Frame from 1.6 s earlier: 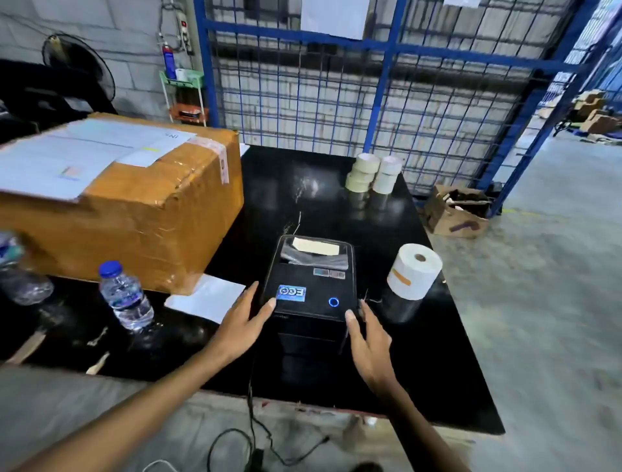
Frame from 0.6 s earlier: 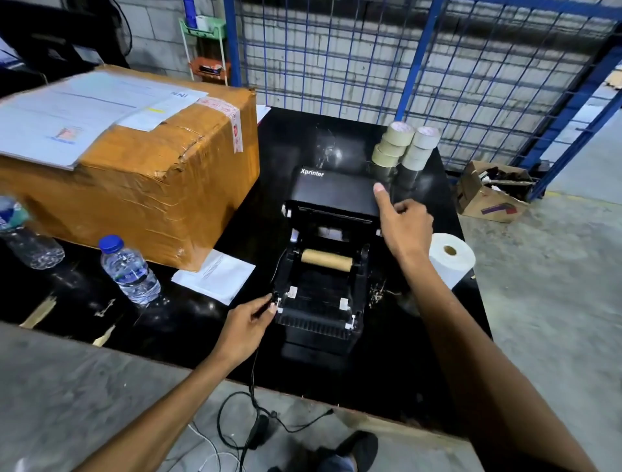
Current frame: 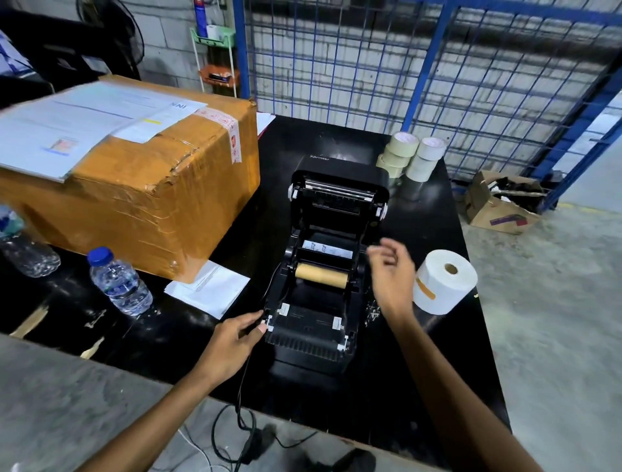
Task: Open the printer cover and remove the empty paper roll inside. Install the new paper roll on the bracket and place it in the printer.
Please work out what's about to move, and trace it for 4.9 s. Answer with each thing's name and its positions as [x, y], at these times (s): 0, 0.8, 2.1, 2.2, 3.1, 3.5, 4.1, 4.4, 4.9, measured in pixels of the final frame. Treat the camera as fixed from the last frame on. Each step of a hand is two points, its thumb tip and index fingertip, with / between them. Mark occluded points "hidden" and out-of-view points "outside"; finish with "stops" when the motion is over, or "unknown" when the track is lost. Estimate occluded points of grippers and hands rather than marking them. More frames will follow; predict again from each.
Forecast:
empty brown cardboard core: [322, 275] [418, 325] [414, 311] [427, 333] [426, 347] stops
black plastic roll spindle: [351, 281] [457, 343] [463, 363] [439, 369] [431, 372] stops
black plastic spindle end guide: [293, 269] [381, 299] [376, 315] hidden hidden hidden hidden hidden hidden
white label paper roll: [444, 282] [444, 282] [444, 282] [444, 282] [442, 276] [431, 283] [428, 283] [423, 277] [474, 293]
orange tape strip: [425, 288] [425, 288] [425, 288] [425, 288] [432, 277] [438, 275] [438, 280] [460, 269] [506, 428]
left hand: [266, 329]/[263, 311] [386, 295]/[391, 305] [399, 312]/[399, 307] [414, 334]/[412, 326] [418, 267]/[420, 284] [418, 259]/[405, 282] [421, 262]/[410, 281] [413, 259]/[403, 276] [450, 277]/[453, 287]
right hand: [369, 251]/[379, 241] [452, 344]/[448, 339] [489, 364]/[493, 362] [465, 366]/[469, 364] [439, 273]/[452, 268] [443, 276]/[468, 296] [436, 266]/[432, 265] [466, 264]/[461, 265] [502, 424]/[510, 421]

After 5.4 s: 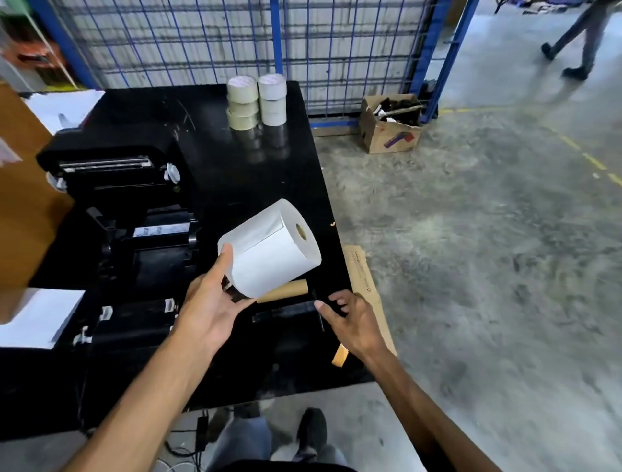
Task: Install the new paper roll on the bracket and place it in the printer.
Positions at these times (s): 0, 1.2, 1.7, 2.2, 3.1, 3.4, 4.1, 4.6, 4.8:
black plastic roll spindle: [290, 311] [315, 221] [299, 214] [314, 215] [286, 223] [276, 224] hidden hidden hidden
black plastic spindle end guide: hidden hidden hidden hidden [269, 260] [247, 227] [259, 223] [234, 227] [194, 228]
white label paper roll: [269, 249] [242, 243] [255, 235] [266, 224] [315, 225] [306, 224] [301, 228] [275, 232] [237, 231]
left hand: [230, 246]/[243, 246] [206, 242]/[221, 242] [223, 231]/[240, 236] [239, 214]/[241, 219] [268, 267]/[263, 260] [245, 222]/[236, 224] [255, 234]/[255, 225] [231, 241]/[224, 220] [191, 241]/[193, 223]
right hand: [318, 302]/[329, 300] [346, 221]/[356, 207] [298, 221]/[294, 194] [282, 212]/[297, 184] [341, 209]/[337, 207] [328, 206]/[327, 209] [323, 210]/[315, 213] [299, 212]/[295, 205] [259, 212]/[251, 204]

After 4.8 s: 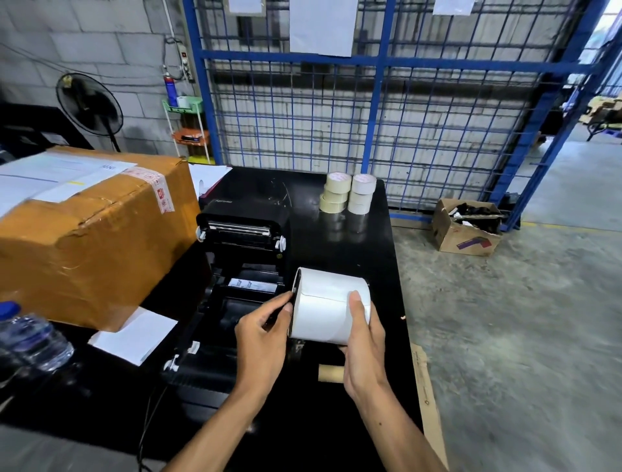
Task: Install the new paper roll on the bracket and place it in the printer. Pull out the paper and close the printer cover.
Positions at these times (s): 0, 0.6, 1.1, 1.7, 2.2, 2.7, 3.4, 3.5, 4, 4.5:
white label paper roll: [330, 307] [220, 293] [230, 304] [230, 303] [230, 309] [224, 308] [226, 308] [227, 309] [230, 313] [231, 313]
left hand: [289, 305]/[295, 290] [193, 290]/[208, 292] [207, 299]/[210, 297] [209, 299]/[214, 296] [208, 311]/[213, 307] [207, 308]/[192, 324] [201, 322]/[196, 336] [202, 324]/[197, 337] [199, 336]/[187, 346] [194, 337]/[184, 346]
right hand: [352, 294]/[344, 285] [231, 282]/[247, 269] [241, 297]/[266, 287] [238, 299]/[263, 288] [237, 310]/[262, 299] [236, 316]/[243, 330] [238, 324]/[243, 335] [239, 327]/[245, 336] [244, 342]/[249, 345] [247, 340]/[250, 341]

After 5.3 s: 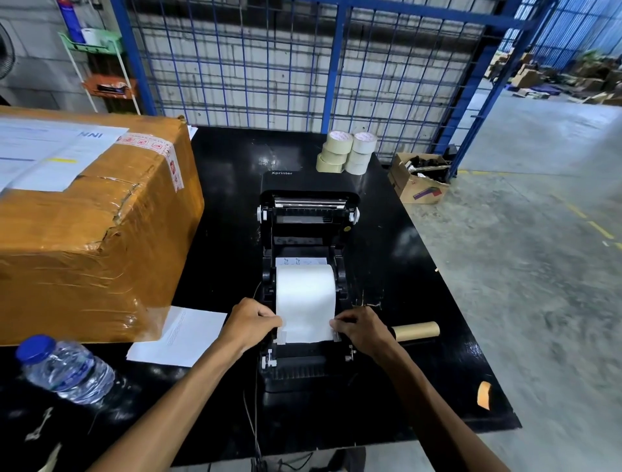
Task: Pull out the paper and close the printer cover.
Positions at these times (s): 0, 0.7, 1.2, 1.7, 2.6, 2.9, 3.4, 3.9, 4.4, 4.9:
white label paper roll: [305, 296] [307, 298] [307, 300] [307, 301] [308, 308] [308, 315] [319, 329] [337, 371] [350, 389] outside
left hand: [277, 323]/[260, 326] [281, 325]/[272, 327] [273, 328]/[263, 333] [280, 326]/[274, 335] [282, 364]/[283, 364] [272, 371]/[281, 378] [274, 408]/[287, 410] [273, 442]/[289, 436] [289, 436]/[298, 424] [252, 350]/[264, 378]
right hand: [325, 323]/[324, 328] [330, 321]/[326, 330] [328, 328]/[338, 322] [325, 357]/[338, 357] [333, 352]/[326, 353] [329, 371]/[328, 368] [344, 401]/[339, 404] [355, 432]/[340, 428] [354, 439]/[345, 436] [334, 198]/[341, 174]

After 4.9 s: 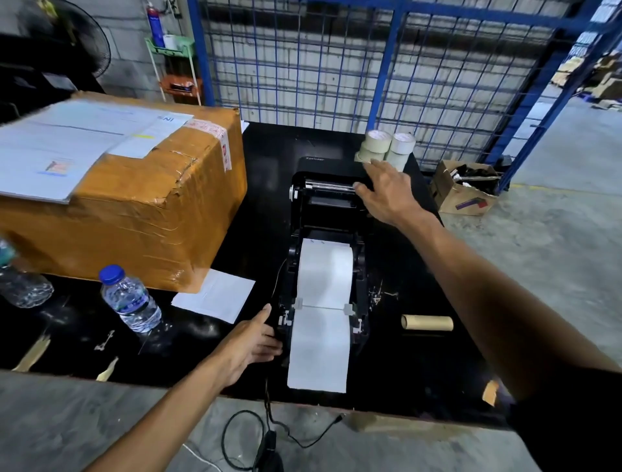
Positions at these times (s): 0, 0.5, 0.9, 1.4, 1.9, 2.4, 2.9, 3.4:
black label printer cover: [332, 190] [329, 250] [329, 274] [329, 278] stops
left hand: [271, 306]/[279, 334] [267, 294]/[279, 335] [289, 297]/[279, 326] [291, 307]/[278, 324] stops
right hand: [357, 182]/[367, 163] [359, 276]/[373, 255] [351, 326]/[369, 292] [374, 311]/[364, 331] [376, 314]/[366, 330] [374, 311]/[365, 319] [375, 312]/[363, 325] [376, 311]/[360, 329]

